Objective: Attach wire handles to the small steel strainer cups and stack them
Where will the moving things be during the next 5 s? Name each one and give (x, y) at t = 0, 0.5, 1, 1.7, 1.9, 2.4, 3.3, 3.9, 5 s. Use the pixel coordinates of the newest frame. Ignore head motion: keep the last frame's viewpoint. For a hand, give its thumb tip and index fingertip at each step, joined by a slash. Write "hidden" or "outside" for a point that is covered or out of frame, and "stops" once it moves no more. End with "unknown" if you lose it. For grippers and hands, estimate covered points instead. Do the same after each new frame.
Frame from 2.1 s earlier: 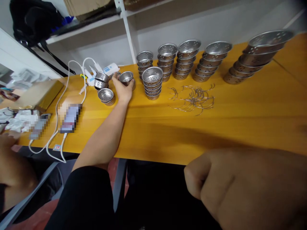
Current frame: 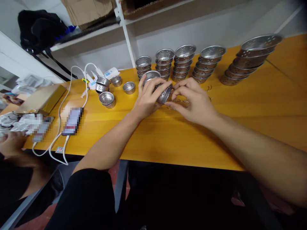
small steel strainer cup: (165, 95) (153, 84) (139, 73) (145, 73) (148, 74) (151, 76) (157, 73) (154, 66) (154, 66)
small steel strainer cup: (129, 88) (129, 88) (129, 88) (129, 88) (129, 88) (129, 88) (129, 88) (129, 88) (157, 94)
stack of steel strainer cups: (151, 77) (151, 77) (151, 77) (151, 77) (151, 77) (151, 77) (158, 85) (155, 81) (155, 77)
left hand: (170, 97)/(168, 83) (163, 92)/(148, 71) (143, 81)/(129, 68) (147, 82)/(132, 63) (150, 84)/(139, 64) (153, 86)/(147, 69) (156, 89)/(143, 73) (149, 89)/(147, 83) (164, 102)/(152, 72)
right hand: (166, 103)/(170, 100) (172, 94)/(175, 90) (168, 102)/(168, 90) (163, 110)/(159, 88) (162, 110)/(157, 89) (161, 110)/(157, 86) (160, 106)/(162, 74) (161, 111)/(156, 96) (175, 99)/(173, 97)

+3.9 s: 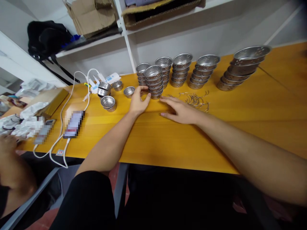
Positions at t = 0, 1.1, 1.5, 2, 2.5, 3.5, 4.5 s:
small steel strainer cup: (129, 92) (157, 99) (159, 97) (162, 102) (162, 102) (156, 105) (143, 102)
left hand: (149, 94)/(147, 88) (163, 106)/(152, 78) (164, 106)/(160, 87) (163, 111)/(166, 95) (164, 110)/(166, 94) (159, 113)/(156, 100) (147, 105)/(147, 94)
right hand: (160, 115)/(156, 101) (174, 103)/(172, 101) (171, 111)/(171, 111) (166, 114)/(158, 110) (164, 108)/(166, 107) (169, 104)/(172, 102) (176, 106)/(175, 106)

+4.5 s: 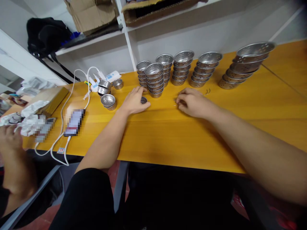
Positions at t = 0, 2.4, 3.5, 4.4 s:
small steel strainer cup: (108, 100) (122, 95) (159, 104) (138, 95)
left hand: (147, 103)/(147, 92) (129, 103)/(121, 85) (160, 113)/(163, 96) (145, 103)/(137, 86)
right hand: (177, 105)/(176, 105) (165, 109)/(160, 100) (161, 113)/(163, 109) (170, 105)/(175, 103)

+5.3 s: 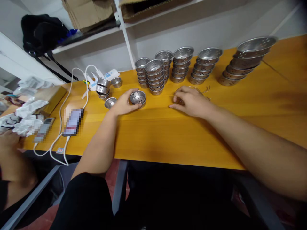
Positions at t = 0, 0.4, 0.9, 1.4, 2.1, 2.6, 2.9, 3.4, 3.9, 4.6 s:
small steel strainer cup: (111, 103) (111, 103) (117, 102) (123, 100) (149, 96) (155, 100) (156, 102) (143, 92) (137, 91) (137, 92)
left hand: (141, 106)/(138, 90) (143, 101)/(140, 89) (131, 92)/(124, 86) (132, 103)/(123, 91) (154, 103)/(148, 84) (154, 107)/(161, 91) (153, 107)/(162, 93) (151, 103)/(140, 80) (143, 98)/(134, 82) (145, 99)/(135, 84)
right hand: (170, 106)/(175, 103) (170, 106)/(174, 104) (170, 107)/(174, 105) (169, 107)/(174, 105) (166, 104)/(158, 95) (159, 107)/(160, 108) (159, 109)/(162, 108) (160, 110)/(163, 107) (167, 108)/(170, 106) (167, 108)/(170, 106)

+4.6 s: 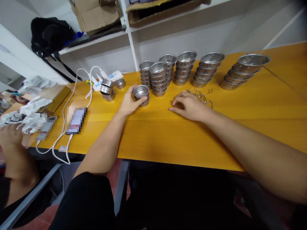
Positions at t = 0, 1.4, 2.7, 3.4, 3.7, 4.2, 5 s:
small steel strainer cup: (107, 84) (104, 82) (160, 101) (159, 103) (159, 104) (159, 105) (159, 101)
small steel strainer cup: (106, 90) (103, 88) (158, 112) (151, 107) (151, 107) (152, 110) (155, 111)
left hand: (148, 100)/(138, 85) (111, 86)/(97, 78) (161, 103)/(162, 99) (165, 113)/(161, 102) (166, 112)/(160, 104) (163, 111)/(159, 103) (162, 107)/(159, 99)
right hand: (169, 109)/(173, 107) (169, 109)/(173, 108) (163, 114)/(166, 111) (165, 111)/(169, 110) (165, 111)/(169, 110) (170, 103)/(173, 103) (167, 111)/(164, 108)

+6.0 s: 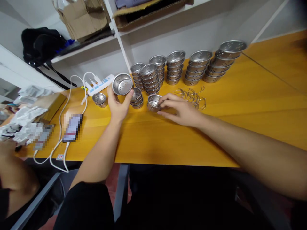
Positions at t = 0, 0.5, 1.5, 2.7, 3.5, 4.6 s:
small steel strainer cup: (122, 85) (129, 89) (131, 92) (132, 91) (132, 91) hidden
small steel strainer cup: (154, 103) (155, 104) (155, 105) (154, 104) (153, 105) (128, 86)
left hand: (134, 94)/(120, 80) (135, 98)/(123, 81) (135, 96)/(127, 85) (159, 118)/(156, 92) (156, 114)/(158, 95) (133, 94)/(120, 80)
right hand: (158, 115)/(159, 113) (158, 114)/(161, 112) (158, 114)/(161, 113) (159, 116)/(150, 109) (157, 113)/(161, 111) (161, 111)/(163, 108)

